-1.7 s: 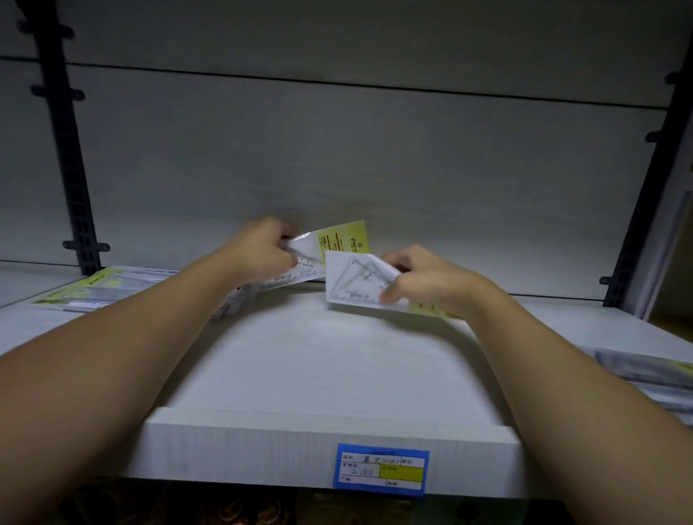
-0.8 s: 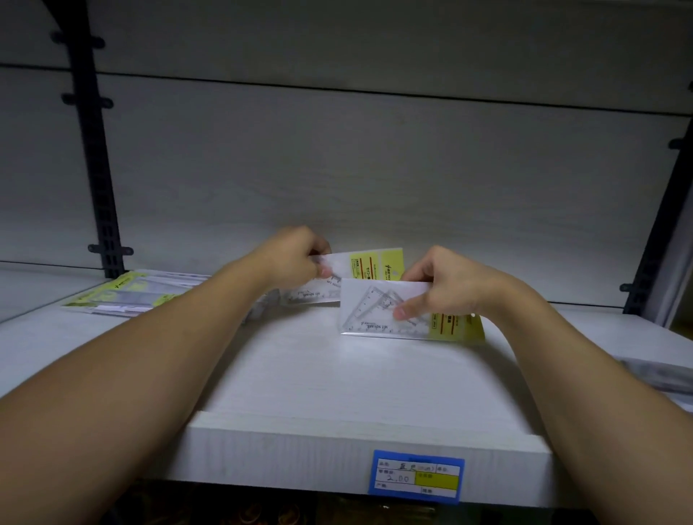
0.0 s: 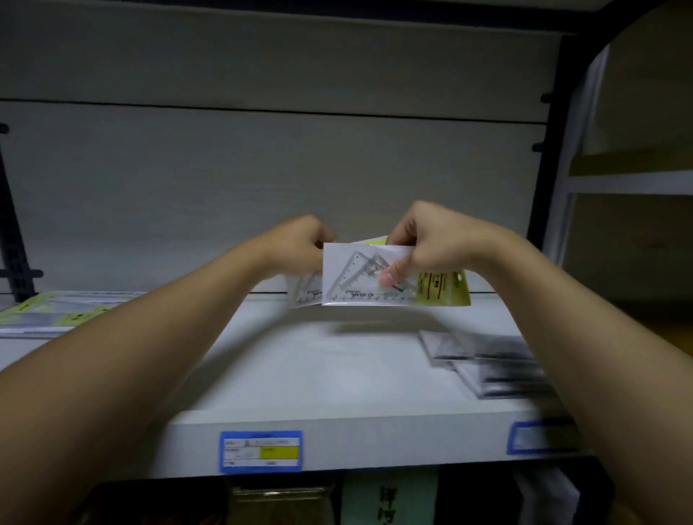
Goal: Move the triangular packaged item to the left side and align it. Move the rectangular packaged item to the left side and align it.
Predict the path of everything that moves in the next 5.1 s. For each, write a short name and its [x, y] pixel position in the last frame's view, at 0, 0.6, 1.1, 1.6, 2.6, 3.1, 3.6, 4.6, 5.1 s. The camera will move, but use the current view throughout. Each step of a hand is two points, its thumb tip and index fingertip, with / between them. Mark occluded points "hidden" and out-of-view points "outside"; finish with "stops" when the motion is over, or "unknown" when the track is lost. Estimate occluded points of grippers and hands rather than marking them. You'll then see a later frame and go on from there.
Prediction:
triangle ruler set packet: [314, 286] [472, 322] [478, 348] [458, 348] hidden hidden hidden hidden hidden
triangle ruler set packet: [394, 275] [582, 278] [613, 324] [587, 355] [505, 352] stops
clear ruler with yellow label: hidden hidden hidden hidden hidden hidden hidden [64, 297] [36, 273]
ruler in blue-printed white sleeve: hidden hidden hidden hidden hidden hidden hidden [96, 325] [82, 324]
left hand: [337, 263]/[329, 268] [436, 295]/[452, 287] [483, 342]/[485, 332] [465, 288]/[468, 289] [273, 294]/[279, 297] [215, 279]/[220, 282] [104, 276]/[114, 280] [68, 290]/[81, 286] [46, 265]/[56, 261]
right hand: [378, 283]/[388, 274] [529, 287]/[518, 278] [578, 334]/[554, 329] [528, 339]/[504, 317] [290, 293]/[296, 284] [233, 287]/[236, 279] [155, 293]/[151, 292] [184, 295]/[170, 290] [126, 325]/[133, 312]

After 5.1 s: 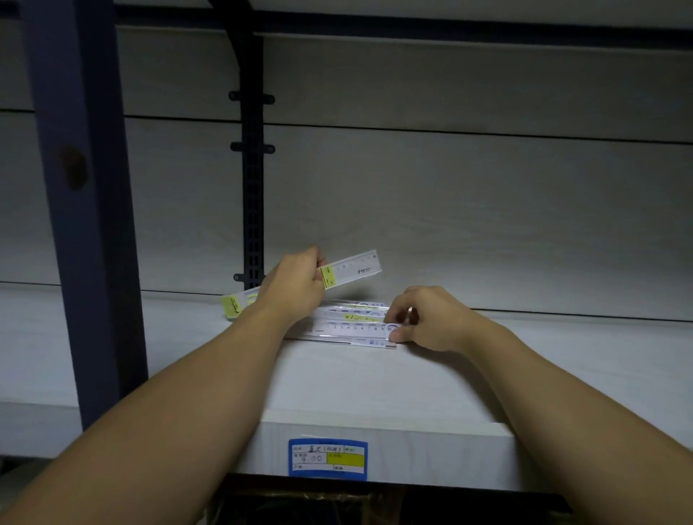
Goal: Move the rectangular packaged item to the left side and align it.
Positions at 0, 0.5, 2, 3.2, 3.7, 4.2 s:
clear ruler with yellow label: [314, 280] [317, 284] [336, 375] stops
ruler in blue-printed white sleeve: [341, 330] [384, 319] [429, 286] [440, 286] [514, 273] [580, 354]
clear ruler with yellow label: hidden hidden [367, 325] [366, 324] [367, 292] [420, 276]
left hand: [313, 274]/[321, 270] [315, 278]/[326, 275] [341, 323]/[342, 313] [349, 326]/[349, 308] [354, 292]/[361, 289] [403, 274]/[409, 282]
right hand: [388, 335]/[387, 322] [429, 321]/[401, 310] [451, 296]/[437, 290] [460, 294]/[447, 288] [559, 275]/[533, 276] [640, 355]/[626, 359]

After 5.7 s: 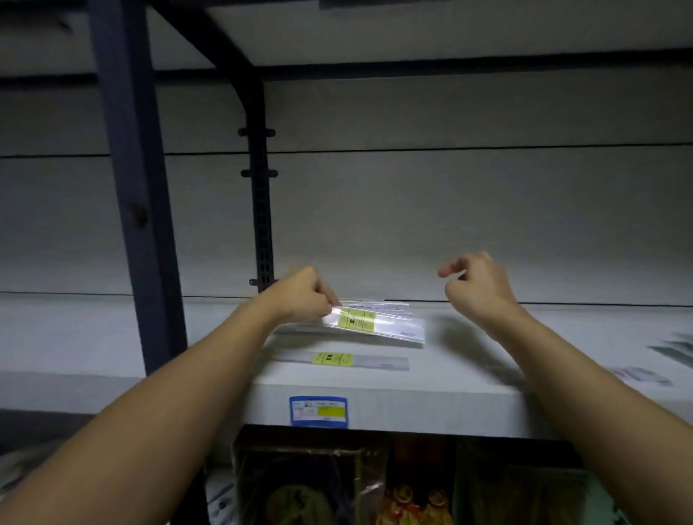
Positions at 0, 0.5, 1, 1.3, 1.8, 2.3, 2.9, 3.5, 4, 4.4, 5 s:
clear ruler with yellow label: [346, 319] [328, 363] stops
clear ruler with yellow label: [353, 319] [353, 319] [353, 319] [351, 319] [319, 279] [312, 272] [312, 275] [319, 276] [394, 261] [432, 266] [456, 292]
ruler in blue-printed white sleeve: hidden hidden hidden hidden [339, 317] [339, 312] [357, 302] [378, 295] [507, 287] [569, 310] [597, 376]
left hand: [323, 305]/[339, 307] [303, 342]/[306, 343] [333, 294]/[335, 290] [341, 324]/[342, 311] [305, 276]/[312, 280] [300, 268]/[305, 273] [299, 273]/[303, 275] [306, 274]/[315, 276] [380, 258]/[391, 261] [423, 265]/[432, 266] [446, 290]/[453, 292]
right hand: [459, 288]/[438, 278] [413, 284]/[398, 273] [383, 276]/[375, 264] [398, 289]/[393, 279] [392, 297]/[383, 293] [361, 320]/[366, 304] [382, 296]/[374, 298] [409, 291]/[396, 295] [524, 282]/[510, 286] [575, 307]/[571, 304] [599, 377]/[603, 353]

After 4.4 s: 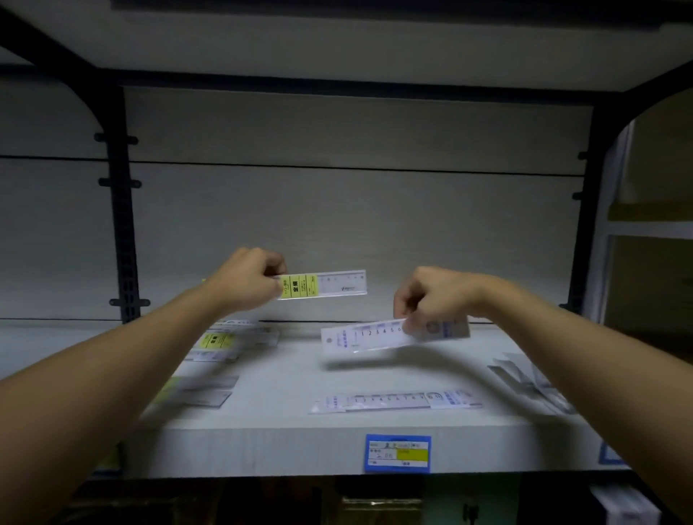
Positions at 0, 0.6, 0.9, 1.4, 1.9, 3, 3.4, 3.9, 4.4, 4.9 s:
clear ruler with yellow label: [287, 287] [310, 314] [301, 316] [213, 340] [156, 366] [153, 381] stops
ruler in blue-printed white sleeve: [395, 333] [399, 404] [392, 400] stops
clear ruler with yellow label: [217, 341] [217, 341] [217, 341] [217, 341] [217, 341] [212, 340] [206, 324] [180, 295] [183, 294] [177, 292]
ruler in blue-printed white sleeve: [180, 356] [180, 356] [180, 356] [180, 356] [180, 356] [180, 356] [180, 356] [181, 354] [193, 356] [204, 342]
left hand: [275, 285]/[282, 287] [297, 313]/[300, 314] [287, 316]/[291, 317] [201, 342]/[203, 334] [135, 370]/[154, 362] [190, 338]/[198, 327] [187, 318]/[201, 315] [159, 294]/[165, 297] [160, 291]/[169, 294] [155, 293]/[167, 291]
right hand: [412, 329]/[406, 326] [416, 403]/[424, 377] [382, 363]/[404, 352] [273, 303]/[315, 329] [218, 299]/[261, 317] [240, 280]/[253, 301] [238, 312]/[241, 313] [197, 360]/[203, 345] [211, 362]/[222, 353] [216, 336]/[215, 343]

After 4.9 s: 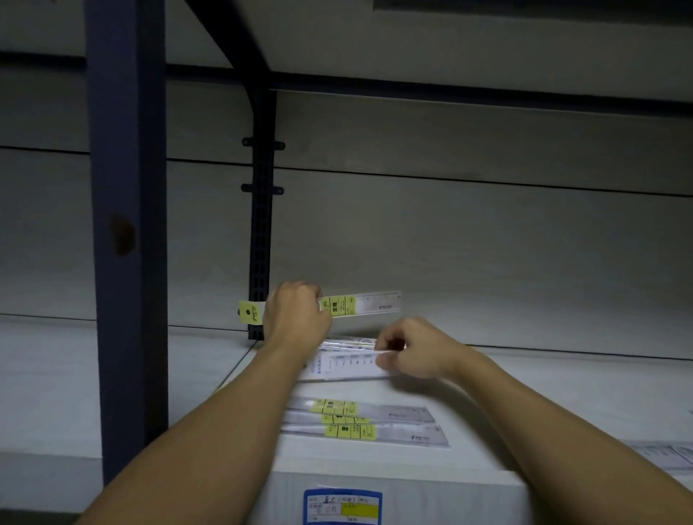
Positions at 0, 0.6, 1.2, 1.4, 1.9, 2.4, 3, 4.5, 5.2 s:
clear ruler with yellow label: [325, 306] [382, 312] [509, 316] [520, 303] [532, 317] [540, 337] [415, 377] [347, 413] [347, 413]
ruler in blue-printed white sleeve: [363, 364] [451, 342] [572, 375] [593, 399] [651, 452] stops
ruler in blue-printed white sleeve: hidden hidden hidden hidden hidden hidden hidden [357, 359] [324, 304]
left hand: [308, 307]/[317, 305] [348, 311]/[363, 313] [456, 309]/[465, 318] [468, 295]/[476, 302] [472, 307]/[484, 314] [469, 324]/[492, 325] [365, 361]/[376, 365] [345, 363]/[350, 346] [318, 300]/[323, 301]
right hand: [380, 359]/[384, 366] [478, 338]/[476, 342] [589, 368]/[592, 373] [610, 392]/[598, 386] [666, 452]/[675, 437] [609, 371]/[646, 384] [476, 316]/[505, 338] [388, 309]/[400, 320] [390, 333]/[379, 326]

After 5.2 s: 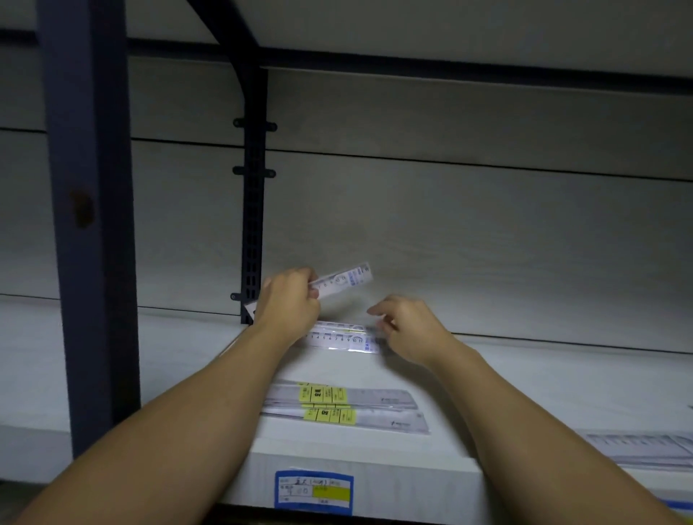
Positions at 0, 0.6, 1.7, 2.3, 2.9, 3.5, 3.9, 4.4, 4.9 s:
ruler in blue-printed white sleeve: [314, 289] [313, 295] [335, 294] [460, 313] [504, 316] [536, 328] [603, 419] [611, 430] [611, 430]
ruler in blue-printed white sleeve: [338, 342] [338, 339] [404, 315] [568, 340] [624, 377] [644, 438] hidden hidden hidden
left hand: [308, 285]/[313, 285] [309, 291]/[315, 292] [322, 288]/[333, 291] [443, 309]/[457, 318] [495, 317]/[507, 312] [528, 324]/[538, 320] [608, 417]/[604, 409] [602, 377]/[600, 366] [440, 335]/[442, 333]
right hand: [380, 319]/[370, 311] [376, 340]/[361, 337] [438, 318]/[420, 317] [587, 333]/[578, 340] [636, 374]/[628, 367] [664, 400]/outside [675, 363]/outside [654, 365]/[681, 368] [533, 360]/[524, 350]

